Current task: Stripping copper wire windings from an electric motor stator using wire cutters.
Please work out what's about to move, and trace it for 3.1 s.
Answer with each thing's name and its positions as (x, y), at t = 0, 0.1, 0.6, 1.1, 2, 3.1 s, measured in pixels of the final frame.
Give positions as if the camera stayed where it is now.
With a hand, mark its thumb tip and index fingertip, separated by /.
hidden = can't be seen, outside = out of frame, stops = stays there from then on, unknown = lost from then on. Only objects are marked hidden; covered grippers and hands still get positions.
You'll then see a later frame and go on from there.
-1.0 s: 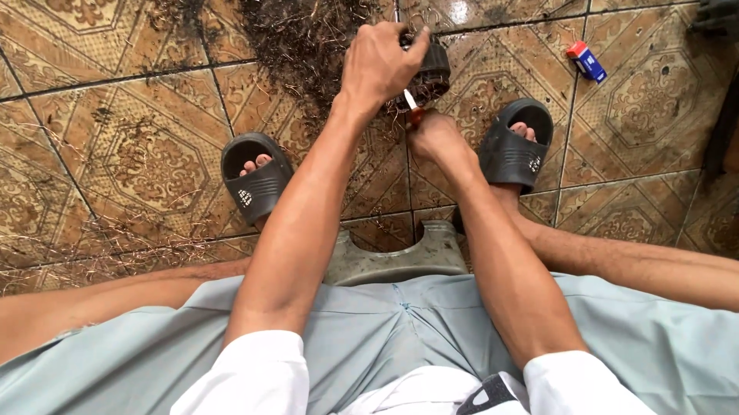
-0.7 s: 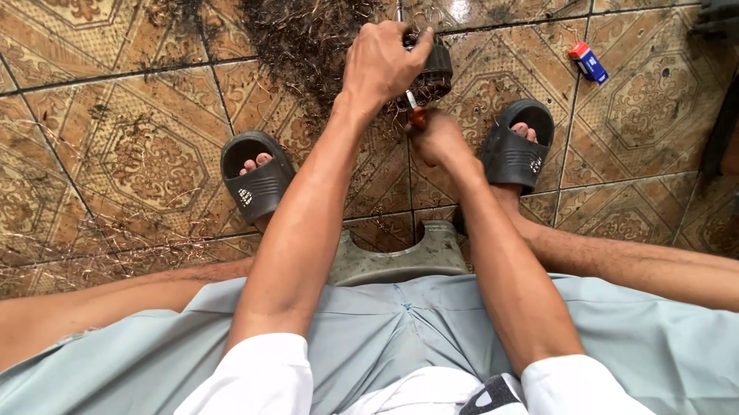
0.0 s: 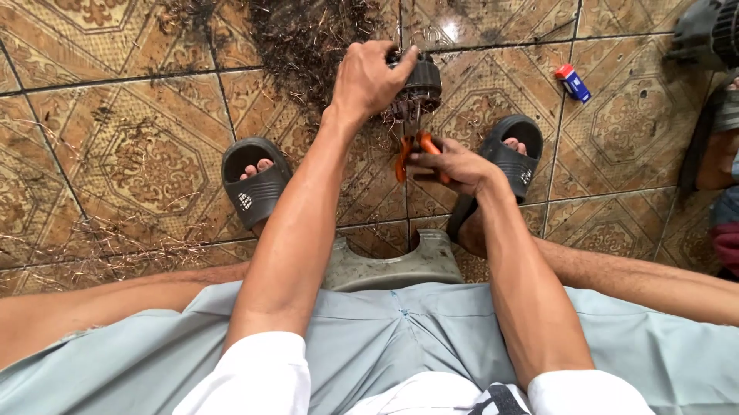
orange-handled wire cutters: (415, 143) (417, 140) (429, 152) (423, 152) (416, 159) (427, 160)
left hand: (416, 49)/(392, 53) (414, 49)/(391, 63) (415, 48)/(394, 46) (415, 48)/(393, 42) (418, 68)/(398, 92) (426, 67)/(410, 59)
right hand: (414, 159)/(411, 148) (419, 152)/(413, 140) (419, 155)/(423, 158) (417, 154)/(421, 162) (416, 156)/(415, 167) (420, 160)/(424, 165)

